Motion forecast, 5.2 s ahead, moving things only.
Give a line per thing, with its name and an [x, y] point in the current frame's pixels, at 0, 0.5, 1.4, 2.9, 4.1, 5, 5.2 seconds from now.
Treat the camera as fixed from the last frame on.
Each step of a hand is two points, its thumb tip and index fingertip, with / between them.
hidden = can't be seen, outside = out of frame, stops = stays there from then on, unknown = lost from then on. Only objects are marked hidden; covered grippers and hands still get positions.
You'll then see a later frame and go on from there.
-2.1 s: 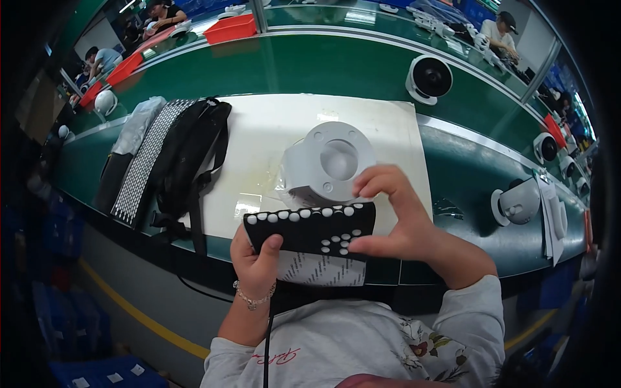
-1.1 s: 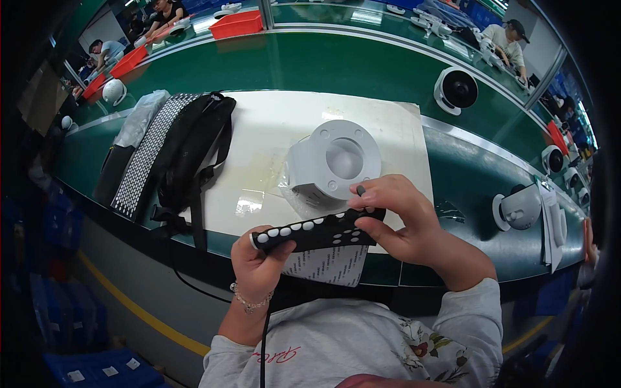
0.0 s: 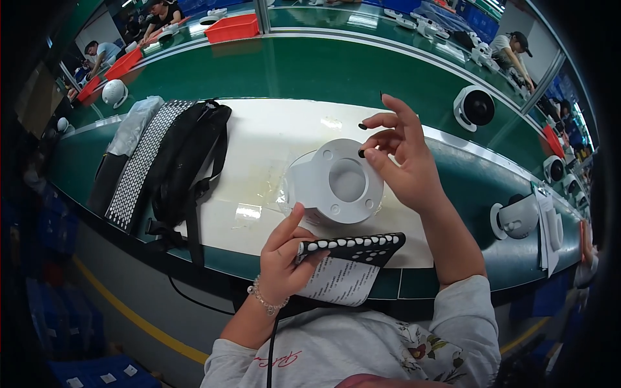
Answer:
black adhesive pad sheet: [349, 254] [349, 254] [345, 256] [332, 259] [351, 256] [355, 269] [352, 266]
small white desk fan: [337, 182] [337, 182] [337, 182] [337, 182] [337, 182] [416, 81] [424, 84]
left hand: [323, 250]/[315, 244] [325, 250]/[317, 245] [322, 247]/[318, 241] [320, 244]/[318, 238] [325, 248]/[306, 253] [332, 272]/[325, 260] [324, 266]/[320, 255]
right hand: [373, 154]/[382, 97] [348, 157]/[350, 113] [347, 208]/[347, 203] [343, 249]/[340, 245] [374, 161]/[370, 130] [405, 112]/[410, 111] [413, 171]/[422, 152]

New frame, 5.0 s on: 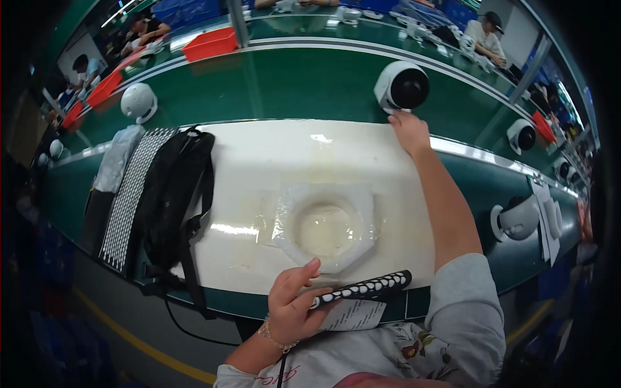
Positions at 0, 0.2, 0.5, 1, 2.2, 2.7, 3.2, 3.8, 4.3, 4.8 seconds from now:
black adhesive pad sheet: [359, 294] [355, 290] [351, 289] [350, 295] [324, 285] [325, 286] [332, 288] [352, 275] stops
small white desk fan: [516, 219] [516, 219] [518, 215] [435, 221] [328, 221] stops
left hand: [335, 299]/[328, 290] [327, 294]/[322, 285] [322, 289]/[318, 281] [322, 291]/[318, 282] [298, 292]/[289, 284] [301, 291]/[292, 288] [310, 288]/[302, 284] [328, 277]/[320, 271] [327, 280]/[318, 276] [328, 280]/[315, 276]
right hand: [392, 120]/[396, 118] [405, 180]/[413, 159] [485, 232]/[499, 223] [441, 184]/[426, 160] [376, 266]/[377, 244] [376, 260]/[390, 255] [373, 269]/[398, 276] [353, 175]/[346, 110] [356, 205]/[349, 161] [324, 203]/[318, 161]

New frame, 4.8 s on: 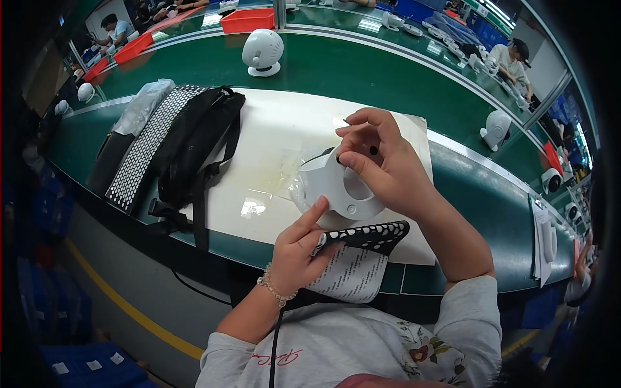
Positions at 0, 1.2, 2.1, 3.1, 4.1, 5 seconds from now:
small white desk fan: [342, 182] [342, 182] [342, 182] [342, 182] [421, 102] [472, 116]
small white desk fan: [263, 52] [263, 52] [263, 52] [263, 52] [263, 52] [395, 69]
left hand: [336, 244]/[325, 237] [332, 240]/[326, 235] [331, 245]/[321, 238] [333, 244]/[314, 243] [336, 258]/[331, 248] [344, 258]/[335, 249]
right hand: [348, 161]/[349, 123] [373, 210]/[372, 204] [356, 256]/[360, 209] [391, 209]/[387, 201] [422, 113]/[424, 105] [388, 98]/[393, 87]

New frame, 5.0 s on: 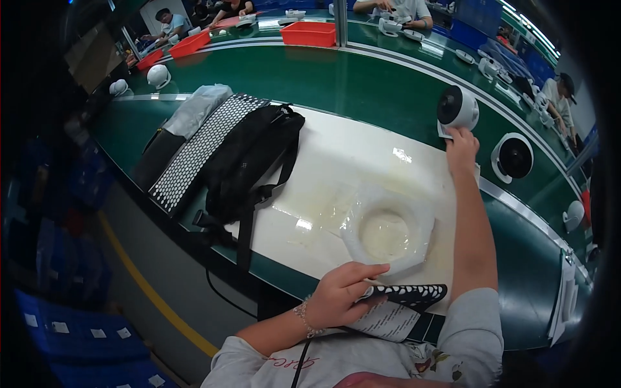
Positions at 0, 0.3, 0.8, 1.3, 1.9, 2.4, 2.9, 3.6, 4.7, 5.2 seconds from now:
black adhesive pad sheet: [400, 301] [397, 298] [383, 293] [375, 281] [378, 289] [386, 294] [394, 287] [394, 287] [390, 287] [382, 291]
small white desk fan: [457, 112] [449, 167] [404, 227] stops
left hand: [378, 298]/[372, 290] [376, 293]/[364, 289] [363, 287]/[362, 274] [352, 279]/[345, 264] [355, 282]/[346, 283] [359, 288]/[352, 287] [371, 276]/[368, 269] [371, 275]/[368, 267] stops
right hand: [444, 136]/[450, 126] [468, 146]/[467, 136] [435, 245]/[449, 207] [414, 282]/[433, 242] [409, 287]/[411, 283] [407, 293]/[411, 279] [438, 205]/[456, 158] [415, 207]/[419, 164] [405, 258]/[399, 249] [396, 278]/[397, 271]

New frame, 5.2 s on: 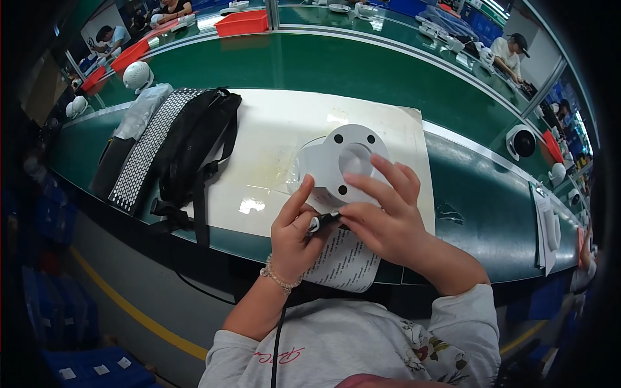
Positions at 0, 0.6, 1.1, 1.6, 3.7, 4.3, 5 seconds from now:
black adhesive pad sheet: [342, 238] [341, 233] [354, 232] [353, 232] [350, 243] [351, 245] hidden
left hand: [331, 222]/[322, 219] [328, 222]/[310, 226] [325, 223]/[317, 225] [326, 224]/[315, 229] [326, 231]/[325, 222] [331, 234]/[330, 221] unknown
right hand: [351, 221]/[349, 212] [354, 230]/[356, 225] [383, 190]/[382, 188] [398, 201]/[389, 182] [367, 147]/[363, 136] stops

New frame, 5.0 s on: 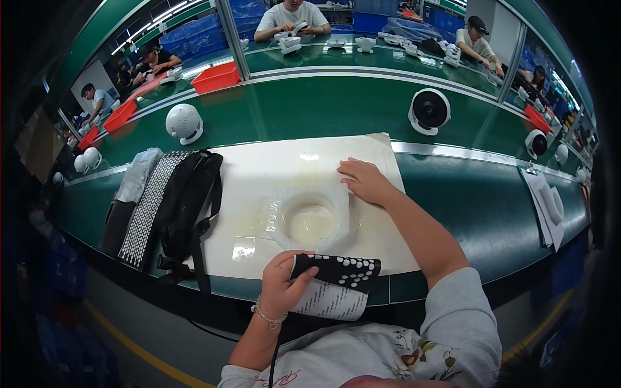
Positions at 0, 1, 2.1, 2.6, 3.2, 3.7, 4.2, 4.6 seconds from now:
black adhesive pad sheet: hidden [335, 278] [335, 278] [334, 278] [337, 280] [341, 280] [333, 282] [319, 276]
right hand: [345, 181]/[340, 171] [342, 182]/[338, 172] [342, 181]/[338, 172] [342, 181]/[338, 171] [400, 197]/[361, 200] [533, 246]/[497, 257] unknown

